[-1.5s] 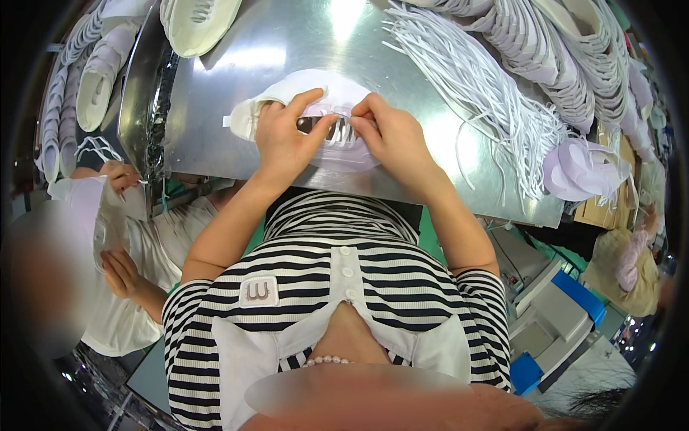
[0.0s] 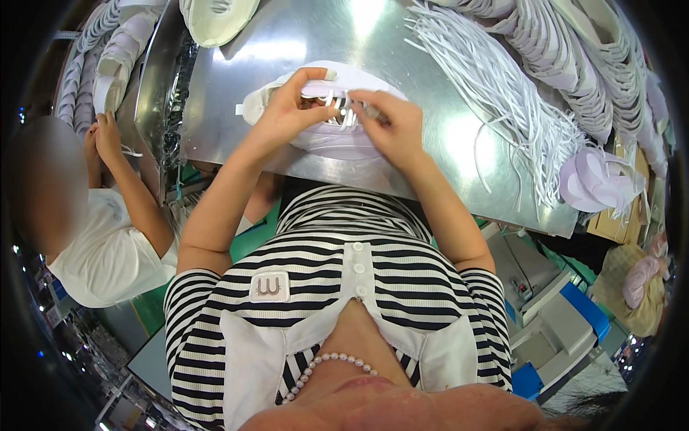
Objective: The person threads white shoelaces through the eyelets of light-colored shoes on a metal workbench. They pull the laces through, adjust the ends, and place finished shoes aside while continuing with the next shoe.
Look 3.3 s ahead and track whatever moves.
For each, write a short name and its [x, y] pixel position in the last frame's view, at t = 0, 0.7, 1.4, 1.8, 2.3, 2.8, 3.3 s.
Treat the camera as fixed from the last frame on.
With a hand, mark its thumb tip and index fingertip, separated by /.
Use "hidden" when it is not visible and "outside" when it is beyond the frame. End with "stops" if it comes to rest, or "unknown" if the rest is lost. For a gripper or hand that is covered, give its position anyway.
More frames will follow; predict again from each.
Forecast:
pale lavender shoe upper: [328, 110] [339, 99] [329, 105] [328, 105] [333, 103] [330, 125] [335, 125]
white shoelace: [343, 111] [353, 107] [346, 103] [346, 108] [352, 108] [357, 127] [357, 120]
left hand: [334, 114]/[333, 80] [335, 92]/[330, 71] [327, 133]/[324, 114] [330, 129]/[322, 114] [338, 138]/[336, 120] [325, 158]/[308, 148] [332, 116]/[318, 82]
right hand: [359, 110]/[356, 94] [352, 140]/[350, 130] [343, 119]/[348, 118] [357, 139]/[362, 139] [352, 134]/[361, 134] [378, 88]/[379, 80] [378, 88]/[381, 82]

